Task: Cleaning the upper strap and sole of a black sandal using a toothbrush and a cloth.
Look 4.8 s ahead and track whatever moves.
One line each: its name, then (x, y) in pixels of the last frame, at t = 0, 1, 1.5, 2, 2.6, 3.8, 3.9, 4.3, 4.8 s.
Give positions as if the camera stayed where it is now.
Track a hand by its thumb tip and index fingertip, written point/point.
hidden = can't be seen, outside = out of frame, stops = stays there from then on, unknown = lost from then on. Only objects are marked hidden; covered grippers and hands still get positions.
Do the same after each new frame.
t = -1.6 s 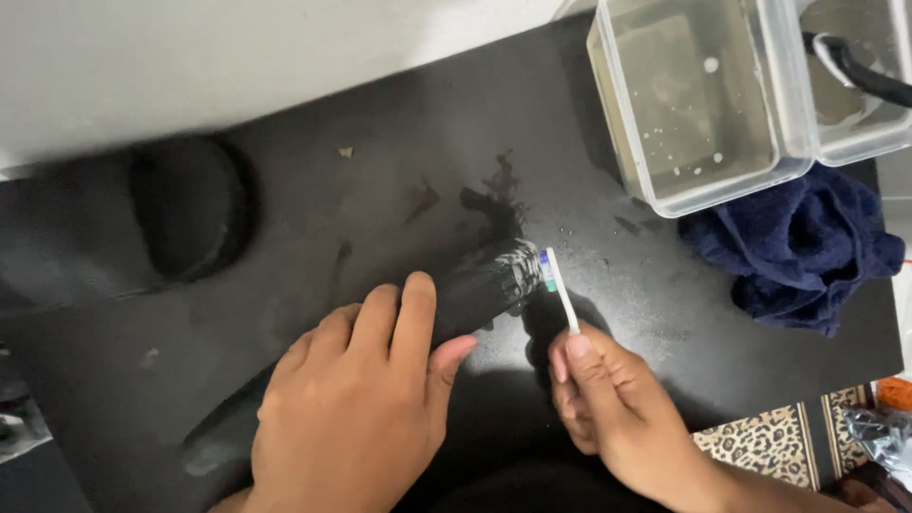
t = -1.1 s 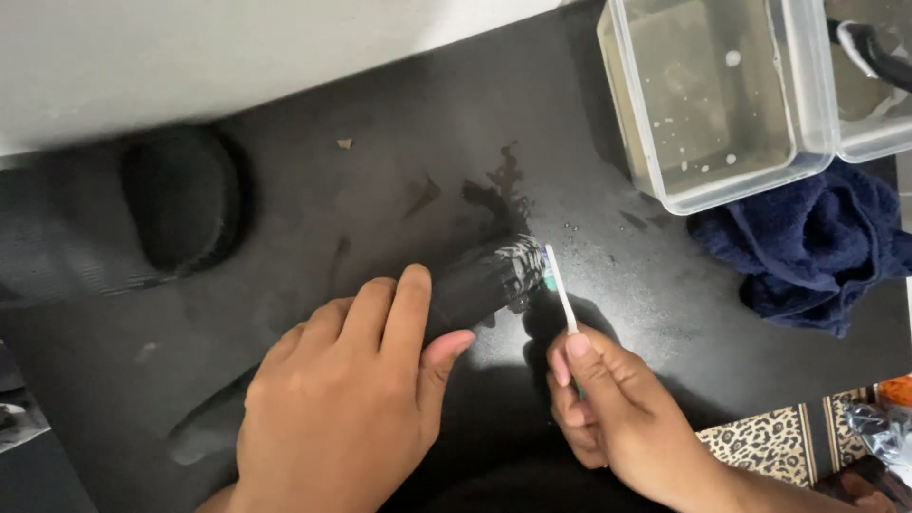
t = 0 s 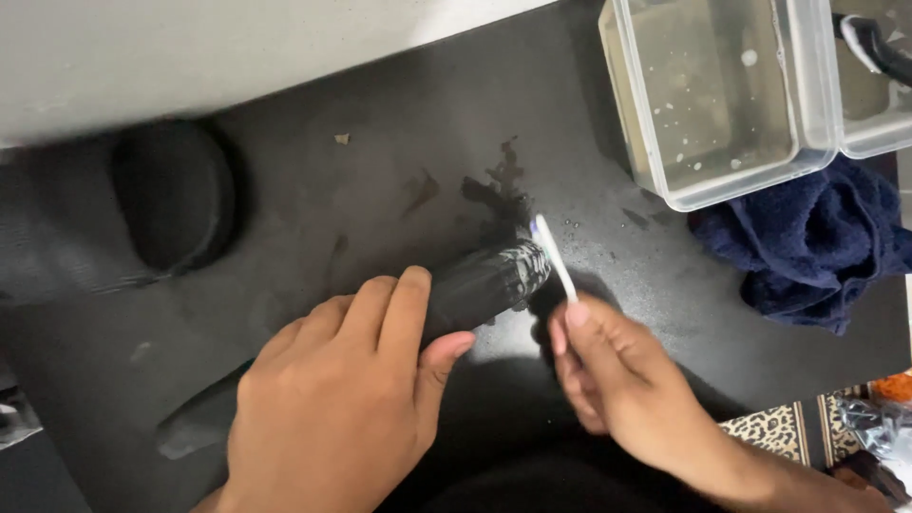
black slide sandal: (399, 322) (391, 334) (390, 332) (388, 334) (386, 337) (394, 329) stops
white and green toothbrush: (570, 294) (581, 288) (574, 284) (577, 286) (579, 318) (586, 305) (570, 274) (570, 295) (549, 301)
left hand: (463, 330)/(408, 279) (475, 332)/(400, 293) (471, 333)/(399, 292) (474, 334)/(398, 297) (473, 332)/(399, 298) (472, 332)/(409, 285) stops
right hand: (572, 314)/(558, 359) (583, 305)/(590, 361) (571, 304)/(599, 339) (580, 312)/(613, 338) (576, 347)/(598, 356) (579, 321)/(591, 372) (562, 288)/(578, 345) (566, 307)/(568, 366) (540, 302)/(552, 357)

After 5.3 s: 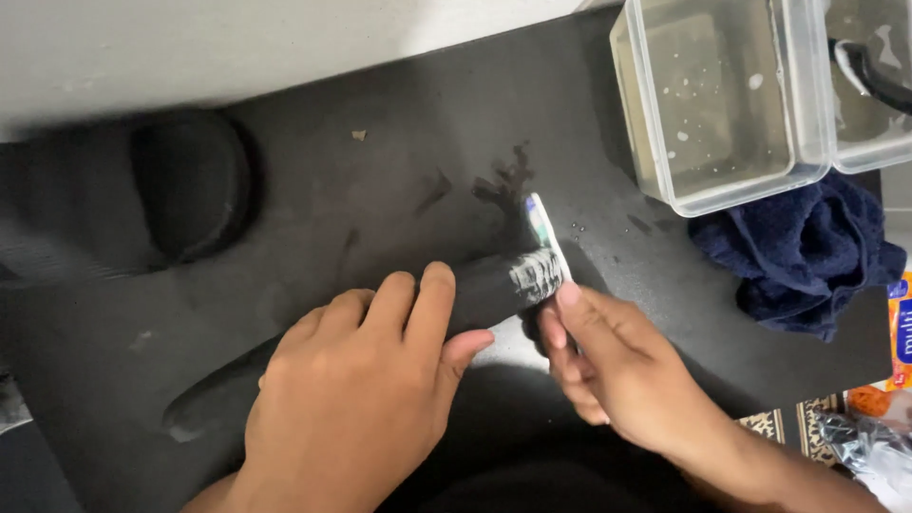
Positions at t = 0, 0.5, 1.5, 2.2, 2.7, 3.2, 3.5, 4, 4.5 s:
black slide sandal: (409, 321) (403, 329) (396, 334) (368, 340) (416, 324) (417, 323) (432, 319) (436, 311) (437, 306)
white and green toothbrush: (564, 274) (596, 304) (595, 313) (583, 291) (640, 275) (617, 284) (633, 267) (604, 278) (598, 296)
left hand: (488, 329)/(428, 281) (487, 338)/(423, 290) (491, 335)/(416, 297) (479, 348)/(388, 228) (478, 362)/(394, 295) (430, 329)/(404, 213) (496, 374)/(423, 271) (499, 367)/(419, 276) (495, 363)/(419, 270)
right hand: (566, 285)/(562, 348) (593, 319)/(588, 367) (598, 332)/(605, 348) (581, 310)/(583, 336) (655, 286)/(621, 309) (628, 296)/(602, 314) (649, 293)/(624, 277) (620, 307)/(610, 288) (610, 319)/(605, 302)

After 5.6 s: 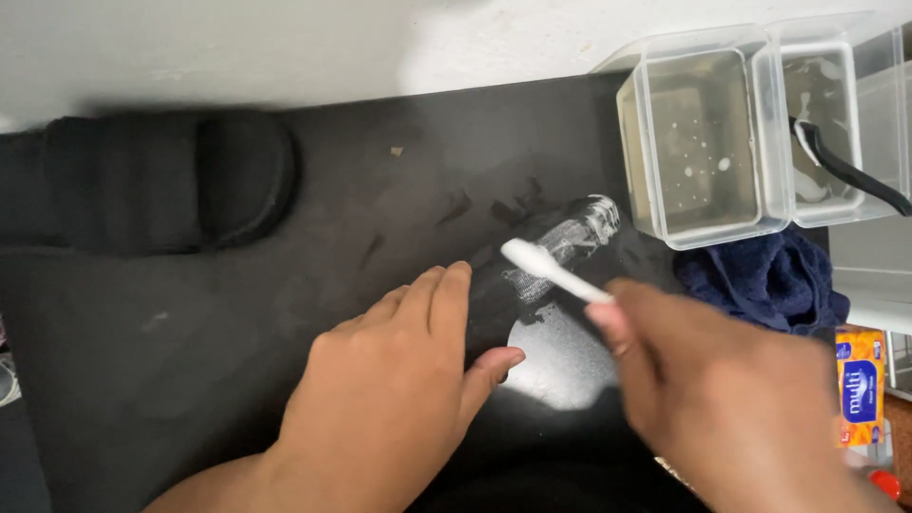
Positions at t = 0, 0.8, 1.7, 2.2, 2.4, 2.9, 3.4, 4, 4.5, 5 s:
white and green toothbrush: (591, 294) (602, 305) (602, 284) (543, 349) (589, 312) (614, 295) (557, 291) (592, 330) (558, 343) (900, 170)
left hand: (512, 361)/(452, 274) (514, 346)/(447, 271) (506, 373)/(418, 318) (505, 376)/(419, 316) (509, 378)/(420, 316) (510, 380)/(425, 299) (514, 374)/(421, 326) (509, 377)/(416, 333) (510, 374)/(418, 327) (498, 376)/(413, 312)
right hand: (610, 314)/(607, 298) (610, 326)/(601, 316) (605, 298)/(584, 294) (552, 370)/(538, 340) (594, 330)/(588, 308) (617, 315)/(610, 322) (564, 310)/(585, 335) (588, 347)/(609, 370) (558, 357)/(575, 383) outside

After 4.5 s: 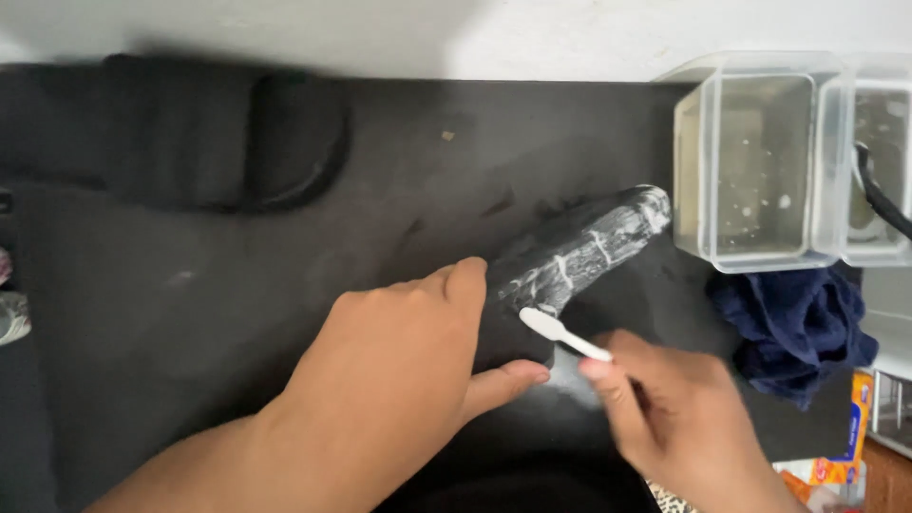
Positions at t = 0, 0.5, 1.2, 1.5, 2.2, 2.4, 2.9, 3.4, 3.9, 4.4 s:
white and green toothbrush: (591, 352) outside (897, 230) (898, 222) outside (850, 188) (863, 154) (791, 268) (848, 272) (761, 306)
left hand: (541, 378)/(452, 320) (526, 378)/(446, 304) (528, 378)/(454, 281) (526, 379)/(455, 277) (528, 379)/(454, 280) (529, 376)/(454, 274) (531, 374)/(452, 294) (530, 372)/(457, 272) (529, 375)/(450, 286) (553, 377)/(464, 290)
right hand: (591, 366)/(603, 394) outside outside/(911, 245) outside outside (854, 203)/(871, 184) (861, 170)/(884, 151) (796, 275)/(807, 269) (838, 306)/(869, 290) (781, 335)/(768, 321)

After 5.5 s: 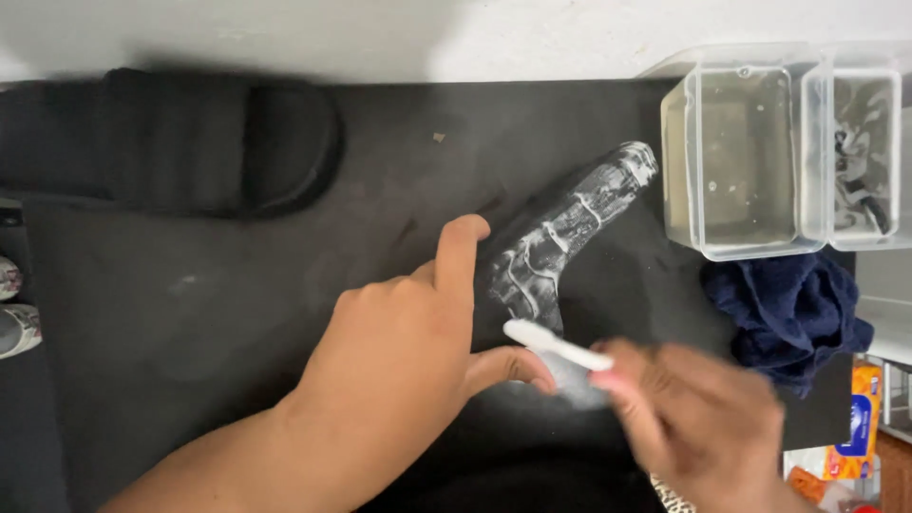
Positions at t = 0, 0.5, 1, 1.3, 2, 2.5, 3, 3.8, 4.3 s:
white and green toothbrush: (593, 361) (639, 272) (645, 250) (574, 344) (577, 307) (647, 256) (671, 257) (906, 210) (870, 209)
black cleaning brush: (868, 208) (868, 208) (868, 208) (868, 208) (868, 208) (868, 208) (868, 208) (868, 208) (872, 121)
left hand: (556, 390)/(462, 232) (549, 391)/(461, 252) (550, 382)/(459, 246) (554, 381)/(451, 170) (563, 379)/(451, 172) (562, 374)/(464, 182) (546, 368)/(473, 211) (541, 368)/(476, 219) (544, 368)/(480, 218)
right hand: (602, 380)/(601, 347) (634, 295)/(649, 288) (641, 274)/(645, 255) (587, 366)/(587, 351) (585, 325)/(580, 310) (636, 283)/(640, 266) (645, 291)/(650, 282) (876, 192)/(870, 188) (826, 146)/(848, 124)

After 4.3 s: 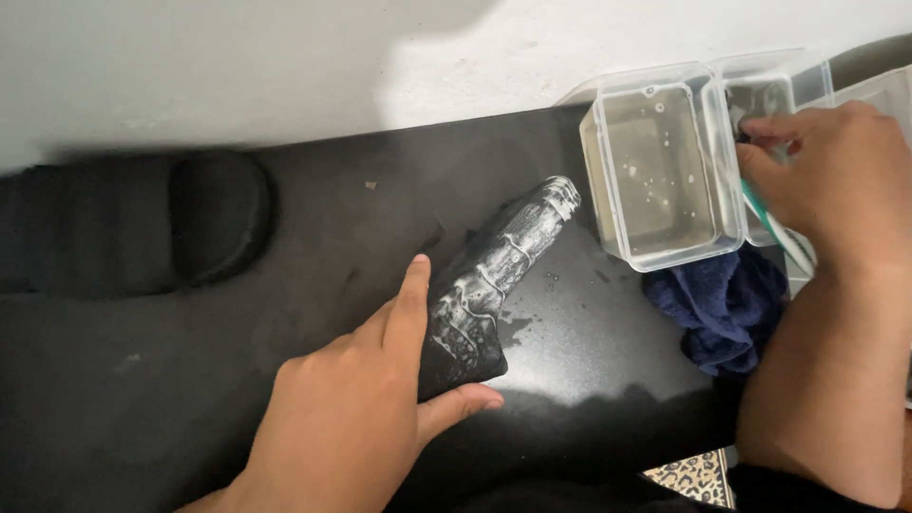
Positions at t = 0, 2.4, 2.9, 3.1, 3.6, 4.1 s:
black slide sandal: (433, 325) (432, 327) (432, 326) (432, 328) (446, 326) (454, 316)
black cleaning brush: (750, 137) hidden hidden hidden (469, 354) (438, 329)
left hand: (495, 400)/(415, 261) (496, 403)/(410, 265) (496, 401)/(410, 264) (495, 401)/(410, 263) (509, 403)/(415, 303) (521, 400)/(416, 348)

